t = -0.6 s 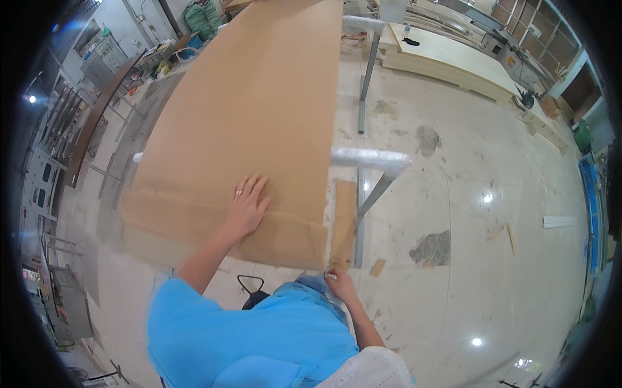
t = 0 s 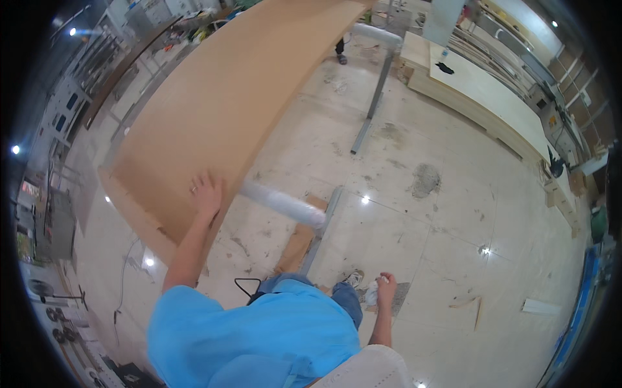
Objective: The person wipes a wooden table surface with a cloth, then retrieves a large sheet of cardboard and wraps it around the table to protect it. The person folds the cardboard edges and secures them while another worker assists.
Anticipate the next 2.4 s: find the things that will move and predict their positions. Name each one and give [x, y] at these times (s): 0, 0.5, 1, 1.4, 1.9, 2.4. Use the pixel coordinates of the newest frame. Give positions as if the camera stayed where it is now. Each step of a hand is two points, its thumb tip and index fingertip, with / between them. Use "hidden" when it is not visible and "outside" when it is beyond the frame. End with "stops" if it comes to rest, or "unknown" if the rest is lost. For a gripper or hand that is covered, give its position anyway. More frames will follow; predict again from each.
small white cloth: [371, 294] [418, 229] [440, 174] [449, 145] [421, 60] [377, 8]
left hand: [219, 181]/[202, 173] [238, 156]/[218, 157] [329, 80]/[317, 75] [397, 52]/[393, 53] [380, 21]/[380, 24] [367, 3]/[363, 9]
right hand: [379, 281]/[381, 276] [421, 211]/[418, 210] [451, 210]/[446, 217] [447, 137]/[447, 136] [413, 53]/[412, 54] [374, 11]/[370, 2]

